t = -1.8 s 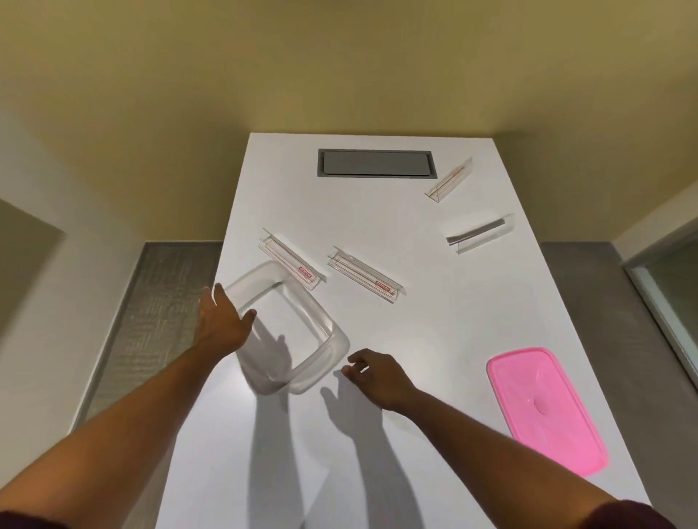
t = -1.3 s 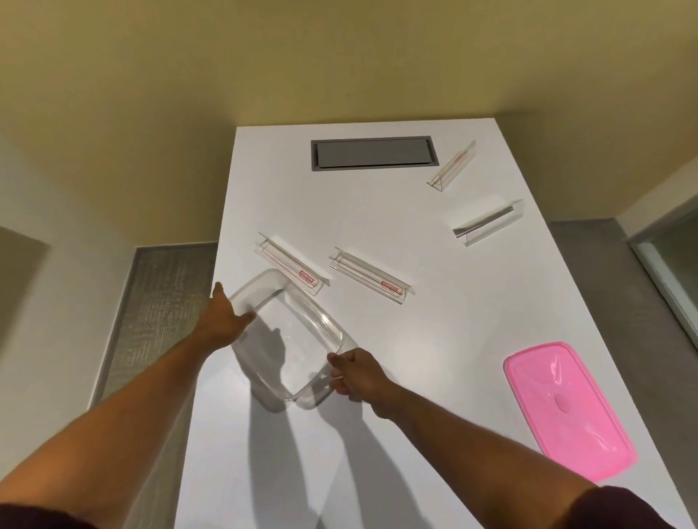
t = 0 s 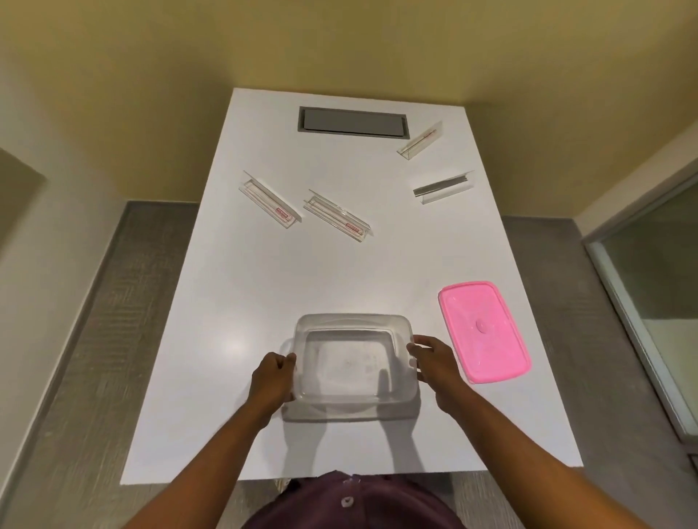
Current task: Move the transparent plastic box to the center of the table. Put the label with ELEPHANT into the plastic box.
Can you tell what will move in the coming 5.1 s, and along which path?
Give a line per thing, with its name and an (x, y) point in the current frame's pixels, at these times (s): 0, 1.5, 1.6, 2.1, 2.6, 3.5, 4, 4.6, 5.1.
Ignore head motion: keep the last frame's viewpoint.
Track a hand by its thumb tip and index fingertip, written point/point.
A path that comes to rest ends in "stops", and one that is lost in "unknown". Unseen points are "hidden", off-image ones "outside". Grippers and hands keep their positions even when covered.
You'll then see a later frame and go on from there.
clear label holder reading ELEPHANT: (270, 200) (270, 200) (270, 200) (270, 200) (277, 205) (321, 251) (315, 266) (329, 305) (333, 334)
left hand: (290, 355)/(287, 373) (255, 234)/(253, 245) (254, 218)/(252, 228) (251, 172)/(235, 173) (256, 181)/(250, 178) (301, 254)/(273, 228) (332, 272)/(289, 260) (329, 315)/(324, 278) (330, 339)/(339, 305)
right hand: (410, 346)/(411, 340) (340, 243)/(345, 255) (325, 231)/(330, 237) (298, 208)/(298, 215) (308, 219)/(311, 217) (362, 265)/(364, 251) (347, 307)/(349, 296) (375, 308)/(372, 290) (372, 329)/(360, 304)

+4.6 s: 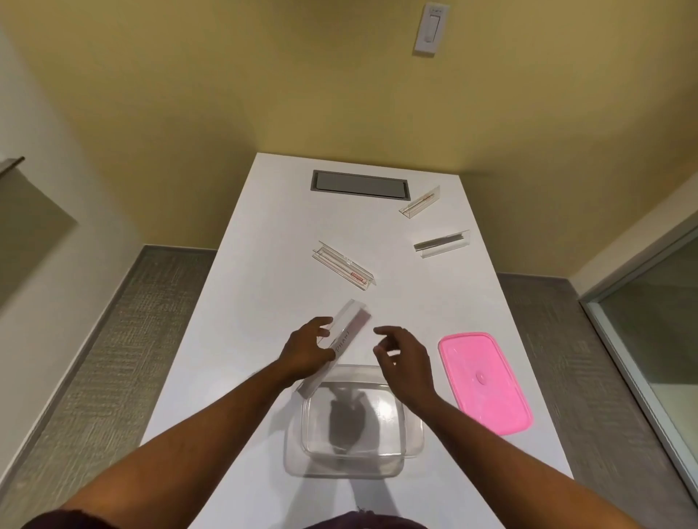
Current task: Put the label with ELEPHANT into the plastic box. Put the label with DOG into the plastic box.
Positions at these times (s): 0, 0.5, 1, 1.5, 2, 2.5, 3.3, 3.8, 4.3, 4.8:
clear label holder reading ELEPHANT: (335, 346) (338, 374) (358, 385) (362, 411) (358, 431) (358, 438) stops
left hand: (334, 355)/(331, 320) (334, 379)/(344, 346) (322, 390)/(327, 366) (330, 415)/(337, 392) (321, 425)/(332, 409) (316, 433)/(328, 420) (336, 435)/(339, 418) (329, 343)/(330, 342) (320, 267)/(315, 266) (326, 238)/(314, 235)
right hand: (378, 349)/(376, 332) (374, 372)/(364, 346) (394, 389)/(388, 369) (395, 415)/(392, 392) (399, 432)/(396, 430) (404, 436)/(399, 433) (377, 429)/(384, 414) (385, 344)/(387, 355) (372, 284)/(378, 297) (377, 277)/(385, 274)

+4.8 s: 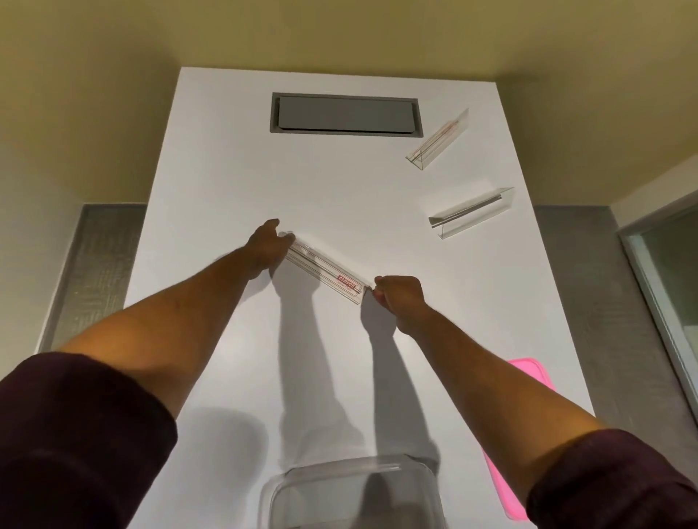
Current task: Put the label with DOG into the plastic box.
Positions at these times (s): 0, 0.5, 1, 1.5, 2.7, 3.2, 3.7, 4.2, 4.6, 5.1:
clear label holder reading DOG: (326, 268) (324, 279) (329, 336) (319, 427) (329, 495) outside outside outside outside outside
left hand: (293, 234)/(277, 223) (287, 245)/(281, 242) (265, 338)/(264, 319) (331, 413)/(323, 414) (290, 523)/(321, 469) outside outside outside outside/(343, 525) (326, 367)/(312, 338)
right hand: (377, 290)/(388, 293) (376, 300)/(387, 298) (391, 354)/(397, 333) (365, 454)/(363, 439) (373, 479)/(351, 446) outside/(390, 513) outside/(385, 523) outside/(381, 522) outside/(380, 524) (446, 334)/(439, 334)

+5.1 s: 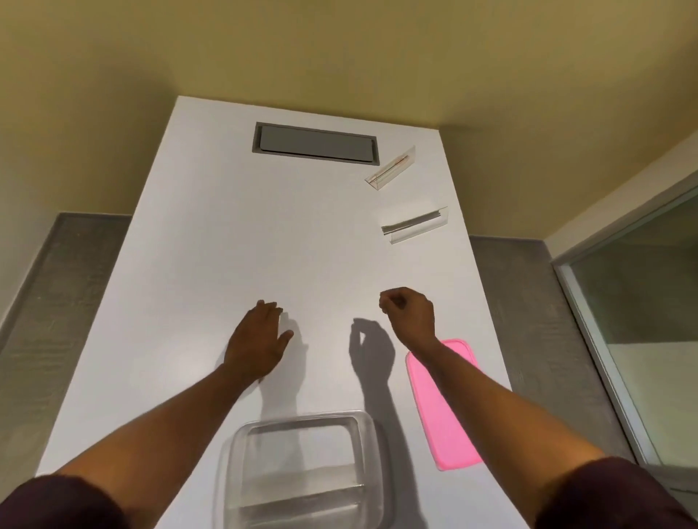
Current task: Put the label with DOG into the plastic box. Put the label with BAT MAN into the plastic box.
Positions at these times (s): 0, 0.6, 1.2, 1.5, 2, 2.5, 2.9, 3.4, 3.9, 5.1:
clear label holder reading BAT MAN: (414, 225) (414, 225) (422, 221) (418, 221) (415, 221) (394, 237) (351, 256) (319, 370) (307, 459) (306, 439)
left hand: (288, 333)/(277, 312) (288, 311)/(278, 285) (288, 311)/(277, 286) (288, 311)/(277, 286) (287, 314)/(277, 288) (289, 315)/(274, 286) (286, 267)/(295, 276) (302, 387)/(300, 348) (284, 477)/(282, 434) (248, 465)/(268, 445)
right hand: (385, 303)/(380, 304) (401, 212)/(409, 231) (415, 238)/(412, 236) (419, 226)/(415, 229) (405, 232)/(406, 235) (404, 252)/(399, 236) (369, 274)/(374, 253) (350, 388)/(339, 346) (342, 482)/(330, 427) (345, 456)/(335, 434)

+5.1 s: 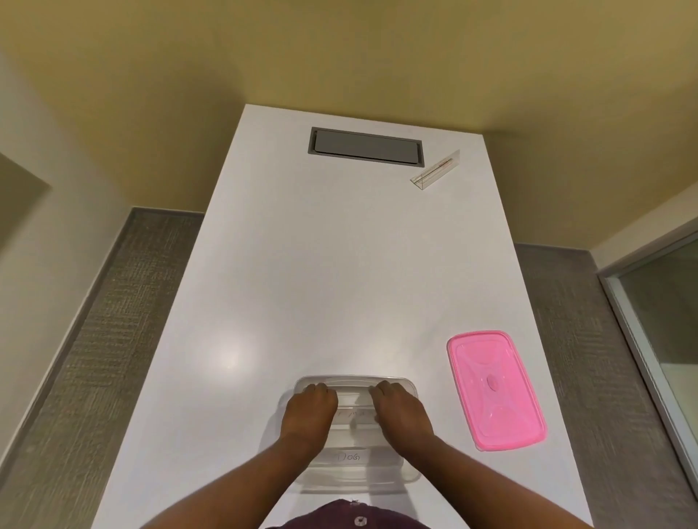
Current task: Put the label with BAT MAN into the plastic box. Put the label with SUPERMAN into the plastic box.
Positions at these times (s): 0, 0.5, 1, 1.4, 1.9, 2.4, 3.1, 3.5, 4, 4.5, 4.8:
clear label holder reading SUPERMAN: (436, 170) (436, 170) (436, 170) (436, 170) (433, 172) (384, 253) (358, 315) (341, 351) (357, 389) (352, 418) (348, 414)
left hand: (306, 421)/(322, 407) (339, 306)/(340, 301) (333, 257)/(325, 238) (332, 257)/(327, 233) (332, 256)/(327, 233) (338, 269)/(341, 231) (369, 343)/(347, 327) (339, 348)/(334, 342) (330, 396)/(284, 336) (310, 443)/(310, 415) (295, 436)/(300, 421)
right hand: (390, 425)/(380, 405) (394, 327)/(393, 329) (425, 215)/(422, 219) (418, 163)/(424, 181) (429, 191)/(426, 193) (421, 259)/(411, 263) (394, 324)/(375, 323) (357, 399)/(361, 350) (392, 423)/(384, 389) (399, 432)/(378, 407) (397, 424)/(374, 402)

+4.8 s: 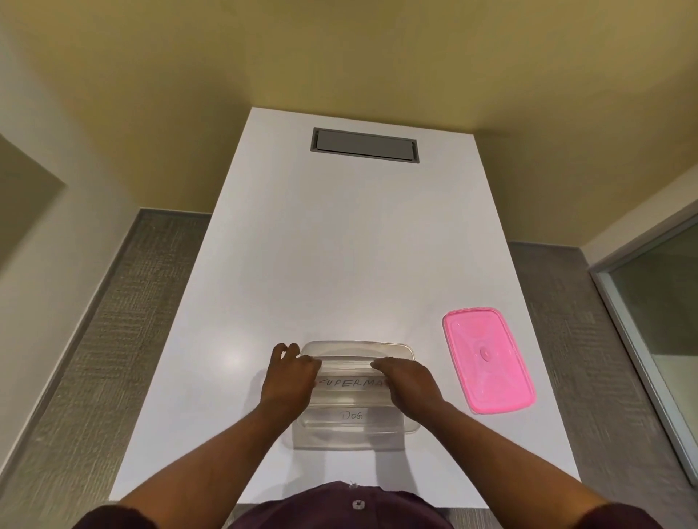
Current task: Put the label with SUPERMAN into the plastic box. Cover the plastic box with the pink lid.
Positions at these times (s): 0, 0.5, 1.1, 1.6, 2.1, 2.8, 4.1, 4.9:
pink plastic lid: (486, 358) (486, 358) (486, 358) (486, 358) (486, 358) (481, 364) (357, 357) (356, 386)
left hand: (303, 395)/(307, 382) (292, 382)/(311, 364) (285, 401)/(304, 383) (306, 373)/(317, 367) (433, 348)/(439, 348) (482, 379)/(473, 389) (301, 353)/(301, 333) (312, 388)/(290, 355)
right hand: (396, 384)/(375, 366) (405, 396)/(391, 386) (411, 401)/(396, 386) (388, 368)/(386, 357) (476, 351)/(475, 344) (520, 391)/(527, 368) (380, 402)/(390, 345) (408, 365)/(413, 348)

